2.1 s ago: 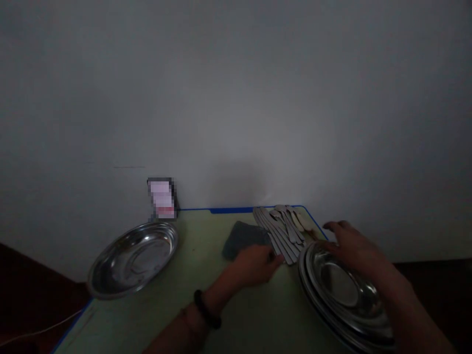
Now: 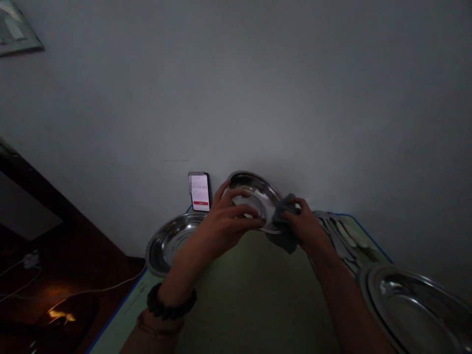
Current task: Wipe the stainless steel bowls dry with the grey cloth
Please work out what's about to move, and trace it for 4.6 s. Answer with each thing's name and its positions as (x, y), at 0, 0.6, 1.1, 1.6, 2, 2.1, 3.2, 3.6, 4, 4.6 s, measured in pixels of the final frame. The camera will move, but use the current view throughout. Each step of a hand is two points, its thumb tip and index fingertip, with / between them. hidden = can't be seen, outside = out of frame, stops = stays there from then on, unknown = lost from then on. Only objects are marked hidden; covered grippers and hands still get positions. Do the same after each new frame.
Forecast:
grey cloth: (284, 222) (292, 218) (276, 231) (278, 210) (251, 213) (255, 210) (256, 220) (262, 202) (247, 215) (287, 197)
stainless steel bowl: (254, 203) (255, 210) (245, 206) (238, 206) (254, 207) (258, 208) (249, 187) (275, 208) (252, 197) (283, 211)
left hand: (253, 225)/(264, 226) (235, 193)/(240, 191) (239, 193)/(231, 183) (234, 191)/(226, 181) unknown
right hand: (280, 211)/(287, 201) (294, 196)/(290, 196) (280, 244)/(274, 222) (281, 214)/(279, 214) (253, 220)/(244, 207) (254, 225)/(249, 207) (249, 227)/(243, 221) (246, 222)/(241, 196) (251, 222)/(232, 215) (263, 211)/(261, 191)

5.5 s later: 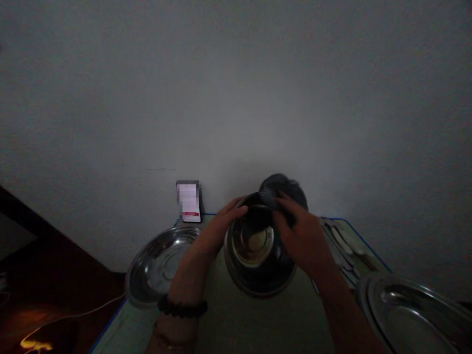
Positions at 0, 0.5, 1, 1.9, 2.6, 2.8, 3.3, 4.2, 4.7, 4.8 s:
grey cloth: (280, 197) (274, 213) (275, 220) (282, 210) (262, 216) (265, 217) (276, 212) (271, 213) stops
stainless steel bowl: (261, 246) (256, 254) (255, 212) (260, 204) (251, 251) (255, 254) (257, 248) (249, 236) stops
left hand: (247, 207)/(256, 197) (257, 226)/(261, 209) (239, 215)/(232, 184) (234, 196)/(234, 180) (249, 233)/(256, 231) (246, 236)/(258, 233) (252, 226)/(258, 229) (243, 216)/(246, 204) (239, 217)/(246, 211) (239, 217)/(246, 211)
right hand: (276, 209)/(271, 198) (269, 211)/(274, 207) (273, 208)/(278, 211) (284, 199)/(284, 203) (263, 220)/(260, 202) (265, 225)/(259, 202) (277, 209)/(279, 203) (274, 216)/(273, 215) (270, 215)/(270, 215) (269, 215)/(271, 216)

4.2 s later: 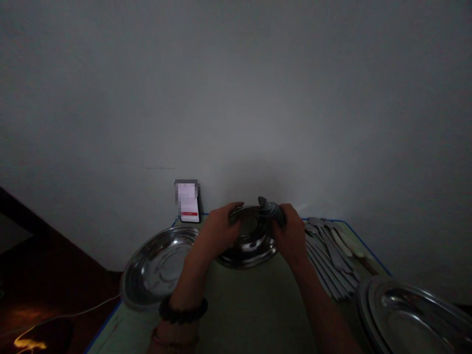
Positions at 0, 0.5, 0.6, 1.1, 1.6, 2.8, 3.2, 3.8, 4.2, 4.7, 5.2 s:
grey cloth: (270, 213) (268, 213) (269, 212) (271, 218) (265, 212) (273, 220) (267, 218) (263, 232) (279, 224) (271, 228) (280, 220)
stainless steel bowl: (248, 237) (246, 240) (246, 239) (249, 208) (247, 241) (252, 236) (249, 261) (250, 201) (254, 238) (258, 207) (260, 218)
left hand: (242, 216)/(245, 204) (238, 218)/(245, 211) (238, 217)/(245, 211) (225, 191)/(229, 188) (246, 218)/(249, 211) (242, 214)/(254, 201) (245, 229)/(263, 225) (235, 197)/(225, 177) (253, 227)/(258, 215) (246, 204)/(247, 195) (247, 205)/(252, 194)
right hand: (274, 217)/(272, 215) (269, 215)/(270, 216) (268, 215)/(270, 216) (274, 207)/(269, 212) (270, 219)/(266, 217) (273, 211)/(279, 207) (261, 218)/(263, 216) (264, 212)/(270, 208) (270, 214)/(282, 215) (267, 216)/(278, 212) (284, 202)/(291, 205)

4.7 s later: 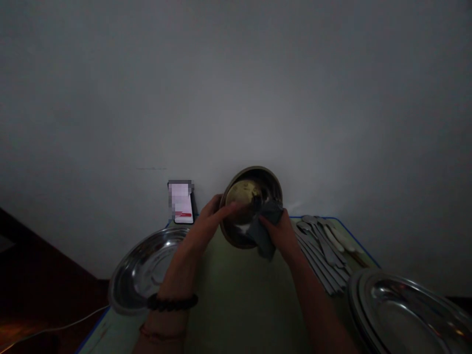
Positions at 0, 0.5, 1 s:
grey cloth: (265, 227) (273, 219) (269, 224)
stainless steel bowl: (251, 206) (253, 217) (246, 217)
left hand: (238, 202)/(240, 194) (238, 203)/(243, 193) (221, 201)/(232, 203)
right hand: (260, 216)/(271, 211) (276, 201)/(284, 204) (266, 210)/(274, 206)

